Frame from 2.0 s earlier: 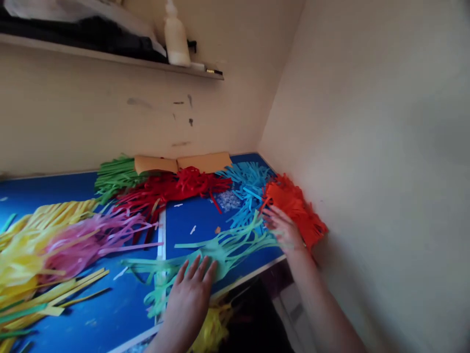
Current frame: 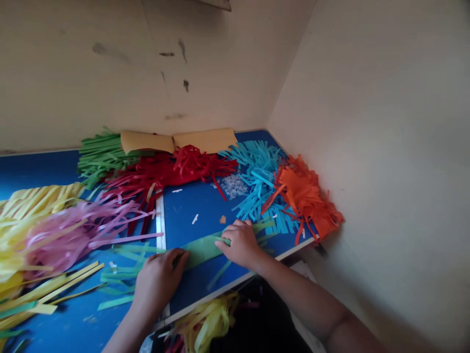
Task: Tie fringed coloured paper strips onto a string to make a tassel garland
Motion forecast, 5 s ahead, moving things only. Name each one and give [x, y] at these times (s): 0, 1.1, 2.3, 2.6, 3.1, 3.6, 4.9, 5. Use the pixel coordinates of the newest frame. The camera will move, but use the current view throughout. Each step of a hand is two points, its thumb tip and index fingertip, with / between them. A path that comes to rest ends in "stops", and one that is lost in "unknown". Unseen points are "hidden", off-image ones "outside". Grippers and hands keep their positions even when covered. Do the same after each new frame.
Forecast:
left hand: [184, 252]/[184, 256] [192, 261]/[197, 257] [189, 245]/[181, 255] [183, 247]/[188, 244] [192, 247]/[195, 246] [183, 252]/[181, 251] [183, 257]/[191, 253] [181, 261]/[188, 256]
right hand: [216, 243]/[224, 245] [222, 263]/[208, 253] [213, 235]/[221, 239] [218, 232]/[220, 229] [205, 243]/[209, 239] [220, 236]/[223, 235] [219, 237]/[221, 241] [223, 237]/[226, 238]

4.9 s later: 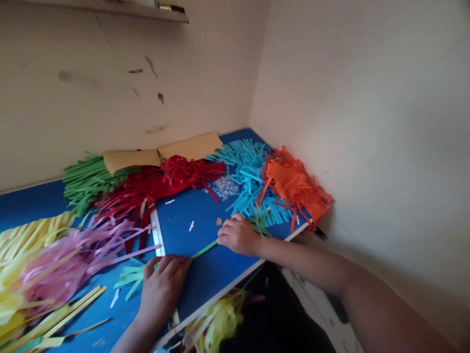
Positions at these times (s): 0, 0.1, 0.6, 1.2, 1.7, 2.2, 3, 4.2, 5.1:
light green fringed paper strip: [204, 250] [205, 253] [205, 250] [211, 288] [223, 310] [192, 316] [213, 302] [214, 314] [218, 321]
left hand: [183, 267]/[192, 261] [182, 270]/[189, 264] [188, 259]/[190, 258] [198, 288]/[208, 281] [210, 299]/[212, 293] [159, 299]/[171, 292] [206, 277]/[205, 275] [209, 277]/[208, 274] [216, 288]/[213, 284]
right hand: [217, 240]/[219, 244] [221, 239]/[224, 241] [221, 239]/[222, 238] [212, 282]/[213, 276] [214, 295]/[217, 282] [219, 213]/[216, 214] [227, 196]/[226, 196] [209, 273]/[211, 264] [221, 279]/[220, 274]

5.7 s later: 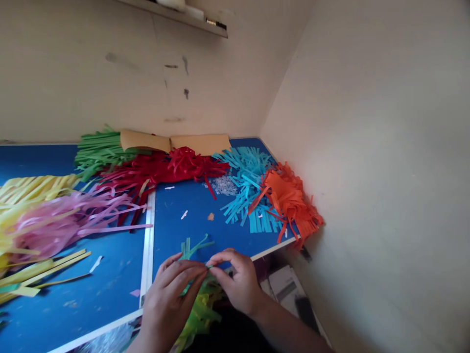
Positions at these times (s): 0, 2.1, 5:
thin white string: hidden [276, 274] [282, 250]
right hand: [211, 267]/[209, 262] [303, 242]/[290, 243] [291, 163]/[301, 164]

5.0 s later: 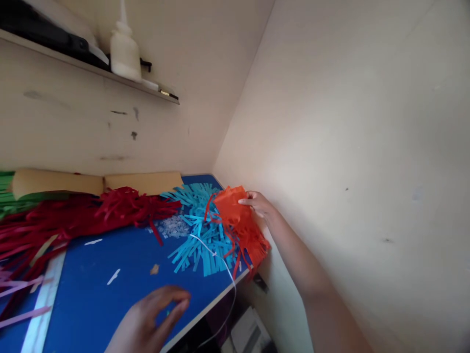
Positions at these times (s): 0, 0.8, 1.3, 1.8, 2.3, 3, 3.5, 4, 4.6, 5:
orange fringed paper strip: [234, 206] [236, 237] [229, 247] outside [100, 293] [104, 305] [128, 294] [113, 317] [117, 312] [120, 313]
left hand: [186, 306]/[189, 301] [224, 229]/[228, 218] [206, 263]/[207, 272] outside [80, 327]/[97, 291] [55, 348]/[89, 306] [108, 326]/[127, 305] unknown
right hand: [237, 201]/[246, 201] [229, 220]/[230, 222] [229, 208]/[233, 211] [195, 225]/[195, 213] [92, 282]/[100, 282] [101, 297]/[108, 280] [132, 332]/[120, 317] [143, 319]/[128, 320] [140, 304]/[150, 310] [148, 291]/[152, 293]

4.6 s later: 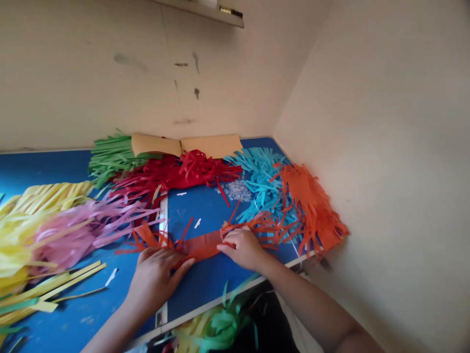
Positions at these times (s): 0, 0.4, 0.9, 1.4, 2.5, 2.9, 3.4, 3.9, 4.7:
orange fringed paper strip: [202, 246] [204, 246] [210, 245] [205, 243] [206, 237] [204, 235] [205, 237] [205, 237] [201, 235]
left hand: [189, 257]/[186, 261] [191, 242]/[182, 249] [190, 243]/[193, 241] [191, 256]/[196, 253] [192, 238]/[188, 243] [198, 244]/[198, 242] [185, 248]/[188, 246] [188, 240]/[183, 247] [196, 239]/[199, 242]
right hand: [217, 246]/[224, 252] [220, 236]/[224, 238] [232, 230]/[233, 221] [229, 250]/[220, 244] [218, 228]/[224, 229] [216, 233]/[219, 234] [221, 231]/[224, 231] [224, 229]/[227, 229] [207, 237]/[211, 236]

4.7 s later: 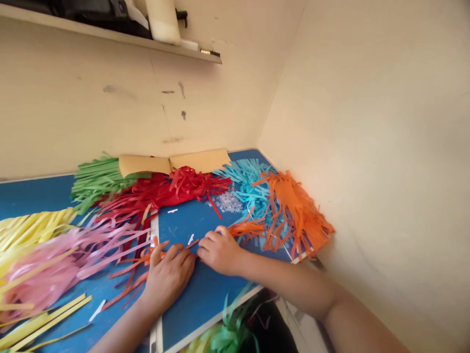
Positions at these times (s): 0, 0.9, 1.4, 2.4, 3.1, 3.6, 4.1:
orange fringed paper strip: [196, 252] [201, 256] [205, 254] [214, 323] [212, 312] [187, 303] [203, 321]
left hand: [191, 256]/[195, 259] [188, 261]/[189, 263] [198, 257]/[203, 257] [207, 301]/[210, 291] [208, 293]/[206, 286] [184, 276]/[188, 282] [207, 284]/[208, 280]
right hand: [203, 253]/[206, 251] [216, 247]/[217, 247] [210, 252]/[214, 254] [209, 285]/[213, 280] [211, 276]/[211, 280] [233, 210]/[231, 212] [210, 286]/[211, 275]

